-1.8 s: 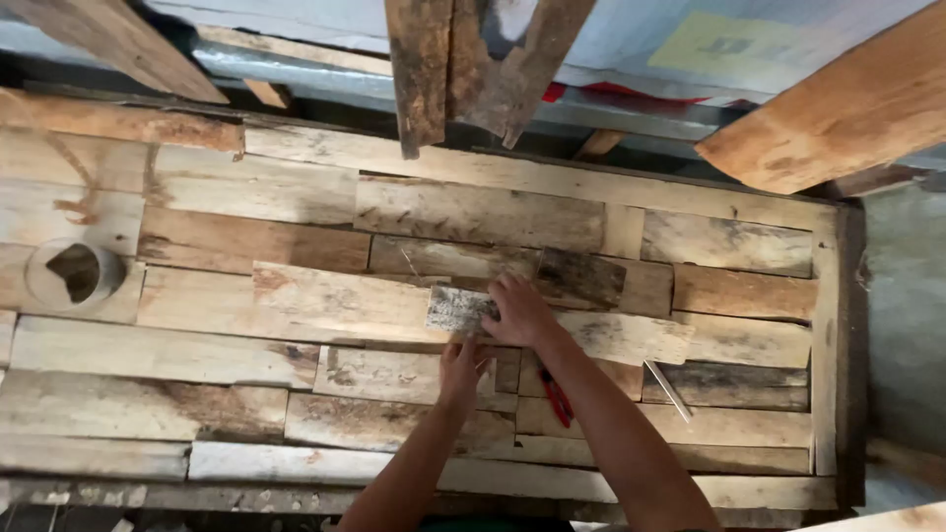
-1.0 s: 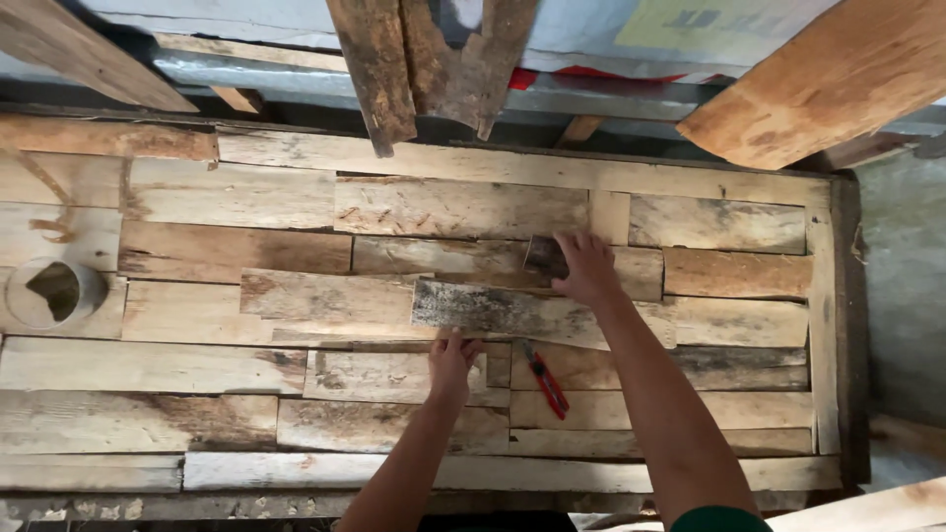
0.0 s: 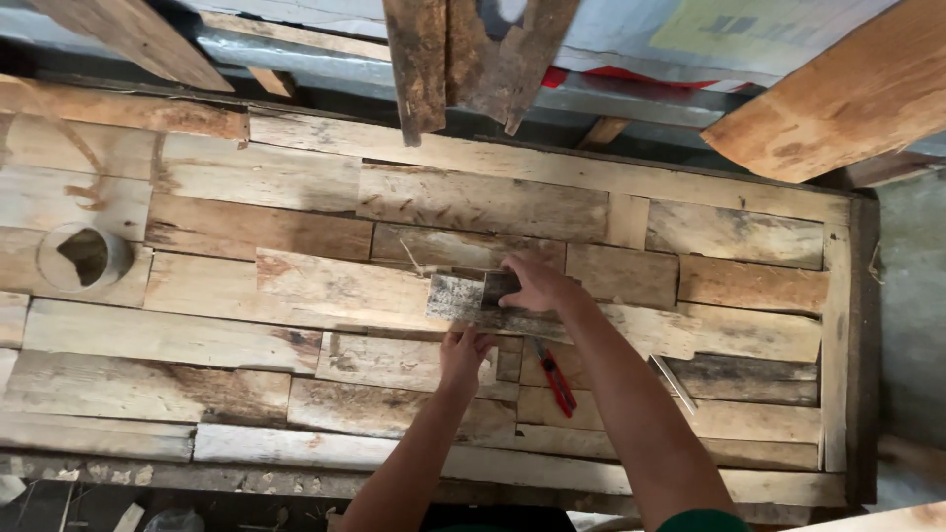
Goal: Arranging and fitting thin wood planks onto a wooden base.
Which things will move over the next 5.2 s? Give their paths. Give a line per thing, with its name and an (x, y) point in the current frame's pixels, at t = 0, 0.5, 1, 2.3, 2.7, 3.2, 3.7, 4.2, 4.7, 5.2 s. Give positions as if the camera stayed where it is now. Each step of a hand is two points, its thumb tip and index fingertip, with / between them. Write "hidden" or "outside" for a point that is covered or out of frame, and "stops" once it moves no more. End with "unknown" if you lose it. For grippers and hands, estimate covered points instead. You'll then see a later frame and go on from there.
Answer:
bundle of thin wood planks: (467, 301) (462, 291) (429, 354) (463, 343) (546, 328) (505, 332) (466, 326) (467, 330) (444, 332) (449, 324)
short dark wood piece: (520, 290) (518, 289) (472, 349) (518, 347) (603, 346) (570, 353) (543, 343) (528, 344) (503, 347) (507, 347)
narrow pale wood strip: (670, 380) (670, 380) (670, 380) (670, 380) (670, 380) (647, 324) (644, 315) (521, 343) (479, 347) (477, 346)
left hand: (471, 325)/(474, 326) (460, 320)/(471, 323) (420, 368)/(424, 379) (459, 353)/(455, 358) (544, 336)/(543, 345) (506, 342)/(509, 348) (478, 344)/(482, 342) (474, 344)/(479, 345) (459, 344)/(469, 343) (460, 344)/(461, 340)
right hand: (502, 305)/(507, 266) (503, 301)/(504, 258) (455, 360)/(462, 323) (495, 357)/(500, 325) (577, 338)/(578, 303) (634, 300)/(648, 287) (624, 309)/(630, 303) (510, 322)/(510, 313) (479, 331)/(482, 301) (482, 328)/(489, 306)

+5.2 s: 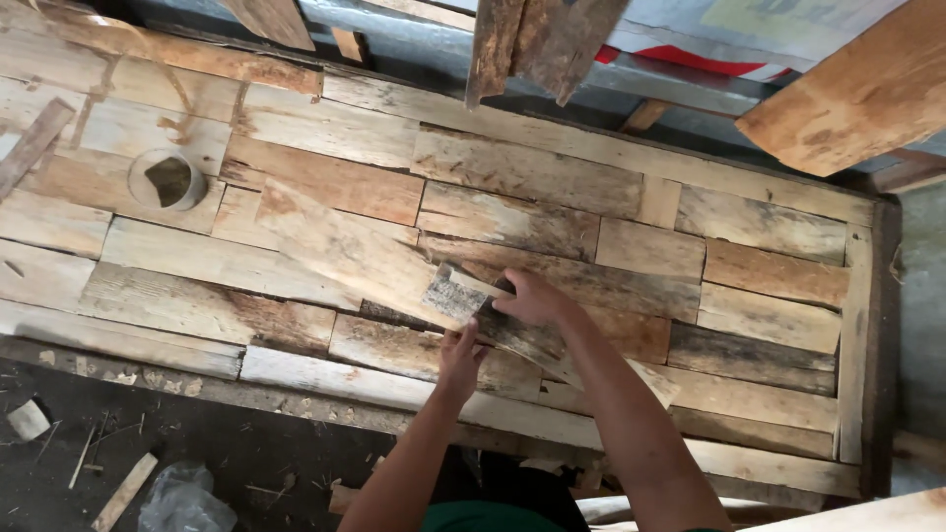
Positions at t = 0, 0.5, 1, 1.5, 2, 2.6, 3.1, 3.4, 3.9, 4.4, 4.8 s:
bundle of thin wood planks: (464, 300) (464, 297) (485, 281) (483, 293) (489, 281) (515, 264) (518, 268) (515, 266) (525, 266) stops
short dark wood piece: (517, 324) (518, 325) (535, 317) (532, 327) (539, 318) (572, 312) (577, 317) (574, 315) (583, 321) stops
narrow pale wood strip: (494, 291) (494, 287) (516, 273) (511, 284) (517, 273) (560, 263) (564, 267) (563, 265) (571, 268) stops
short pale wood plank: hidden hidden (417, 287) (409, 295) (444, 320) (447, 318) (451, 313) stops
left hand: (472, 321)/(474, 319) (467, 317)/(471, 320) (465, 323)/(472, 318) (466, 329)/(468, 324) (469, 329)/(470, 330) (458, 337)/(459, 338) (460, 331)/(460, 331) (456, 327)/(452, 341) (497, 357)/(485, 291) (494, 349)/(478, 288) (493, 346)/(477, 290)
right hand: (495, 305)/(503, 287) (491, 300)/(497, 278) (510, 287)/(515, 271) (505, 293)/(513, 286) (516, 287)/(520, 270) (552, 273)/(550, 261) (555, 278)/(553, 270) (553, 277)/(552, 263) (564, 281)/(561, 268) (565, 282)/(561, 272) (565, 287)/(562, 281)

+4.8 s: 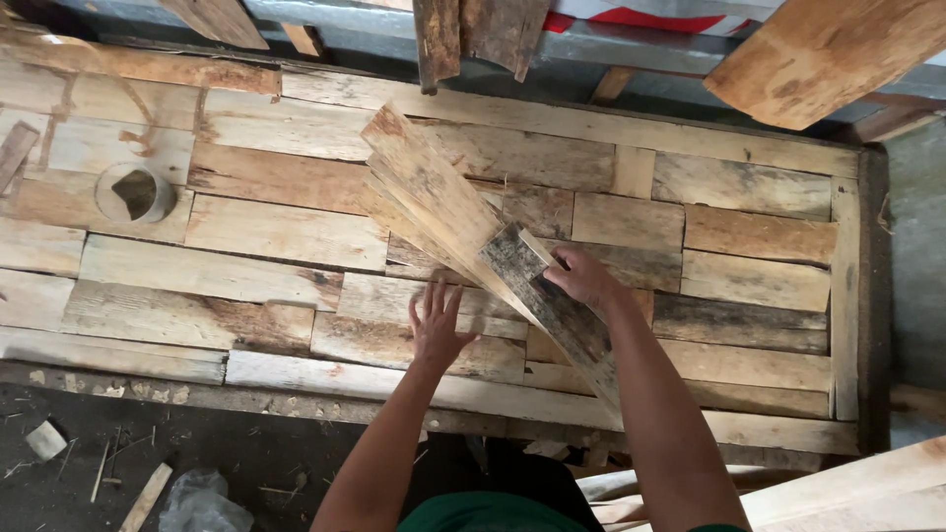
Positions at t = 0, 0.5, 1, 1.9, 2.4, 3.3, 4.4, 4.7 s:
bundle of thin wood planks: (507, 260) (506, 266) (503, 267) (470, 280) (436, 301) (546, 308) (752, 476) (760, 493)
short dark wood piece: (566, 310) (566, 315) (559, 311) (527, 311) (498, 330) (580, 363) (711, 498) hidden
narrow pale wood strip: (550, 260) (550, 265) (542, 264) (505, 263) (477, 250) hidden (475, 227) (475, 227)
short pale wood plank: (432, 306) (431, 309) (416, 291) stops
left hand: (480, 338)/(460, 283) (480, 340)/(465, 290) (470, 281)/(476, 281) (491, 299)/(484, 298) (451, 319)/(442, 315) (549, 331)/(544, 317) (731, 483)/(729, 451) (732, 495)/(728, 462)
right hand: (546, 273)/(543, 267) (544, 276)/(544, 269) (538, 278)/(537, 268) (509, 278)/(508, 260) (495, 244)/(490, 232) (570, 319)/(582, 300) (732, 495)/(738, 481) (715, 501)/(720, 496)

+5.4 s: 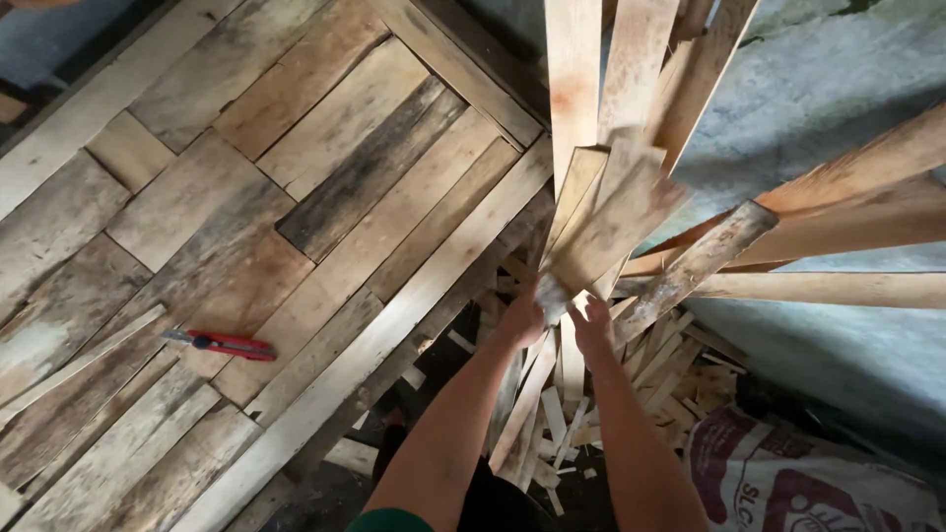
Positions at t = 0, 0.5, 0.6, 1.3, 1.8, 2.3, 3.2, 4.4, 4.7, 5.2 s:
red utility knife: (225, 344) (225, 344) (225, 344) (225, 344) (235, 336) (193, 351) (151, 352) (148, 395) (165, 425) (202, 401)
left hand: (542, 308)/(536, 274) (537, 314)/(534, 286) (522, 313)/(521, 289) (229, 406)/(228, 391) (199, 421)/(159, 404) (202, 427)/(152, 412) (210, 419)/(163, 406) (187, 464)/(102, 488) (196, 462)/(117, 477) (205, 459)/(141, 457)
right hand: (568, 307)/(586, 295) (582, 304)/(613, 300) (569, 300)/(602, 290) (255, 339)/(241, 314) (255, 351)/(242, 323) (207, 366)/(206, 339) (156, 365)/(163, 345) (159, 403)/(158, 390) (174, 433)/(174, 420) (200, 416)/(213, 401)

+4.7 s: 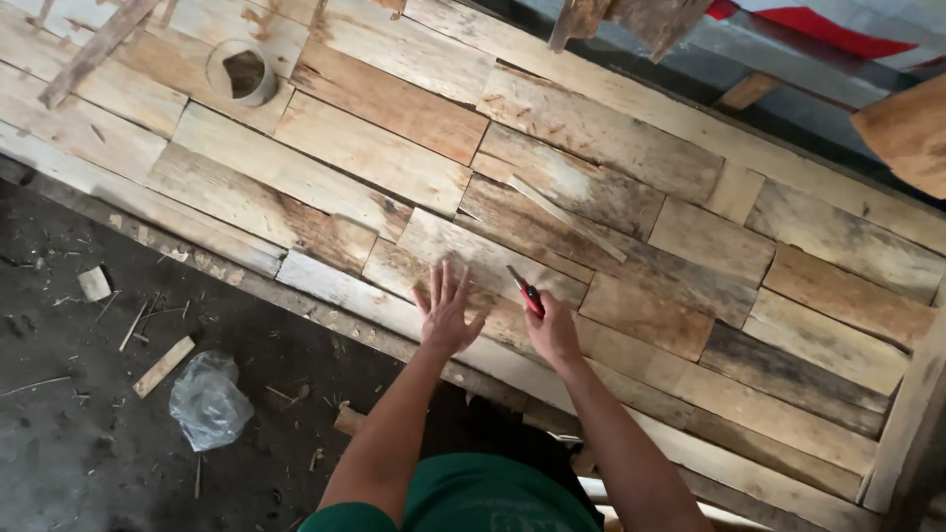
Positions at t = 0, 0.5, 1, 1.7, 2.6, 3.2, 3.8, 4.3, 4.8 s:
narrow pale wood strip: (566, 219) (566, 219) (566, 219) (562, 236) (456, 255) (432, 258) (359, 246) (360, 241) (382, 234)
red utility knife: (528, 294) (542, 307) (551, 278) (569, 239) (481, 264) (456, 270) (397, 259) (397, 254) (415, 246)
left hand: (488, 316)/(466, 265) (481, 314)/(476, 270) (480, 315)/(471, 271) (430, 277)/(433, 260) (417, 266)/(418, 253) (359, 252)/(346, 226) (342, 247)/(338, 215) stops
right hand: (525, 304)/(531, 298) (532, 311)/(541, 312) (550, 278)/(556, 269) (572, 251)/(582, 240) (474, 277)/(489, 278) (451, 278)/(464, 278) (394, 272)/(408, 259) (394, 266)/(408, 255) (408, 258)/(430, 244)

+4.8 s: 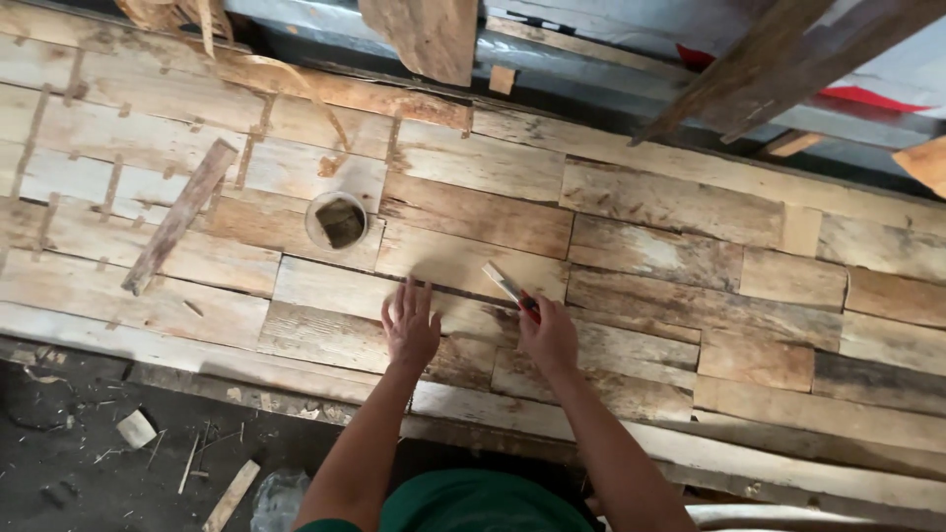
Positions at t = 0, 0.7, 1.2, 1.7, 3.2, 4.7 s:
narrow pale wood strip: (526, 303) (519, 307) (519, 311) (521, 304) (517, 307) (468, 286)
red utility knife: (526, 303) (491, 294) (488, 294) (542, 301) (533, 307) (534, 292)
left hand: (438, 316)/(427, 281) (436, 318)/(425, 283) (439, 318)/(427, 282) (440, 319)/(430, 283) (477, 323)/(474, 313) (471, 296)/(476, 298)
right hand: (519, 315)/(535, 297) (496, 306)/(497, 285) (492, 303)/(492, 282) (536, 306)/(539, 292) (528, 321)/(542, 315) (530, 312)/(530, 308)

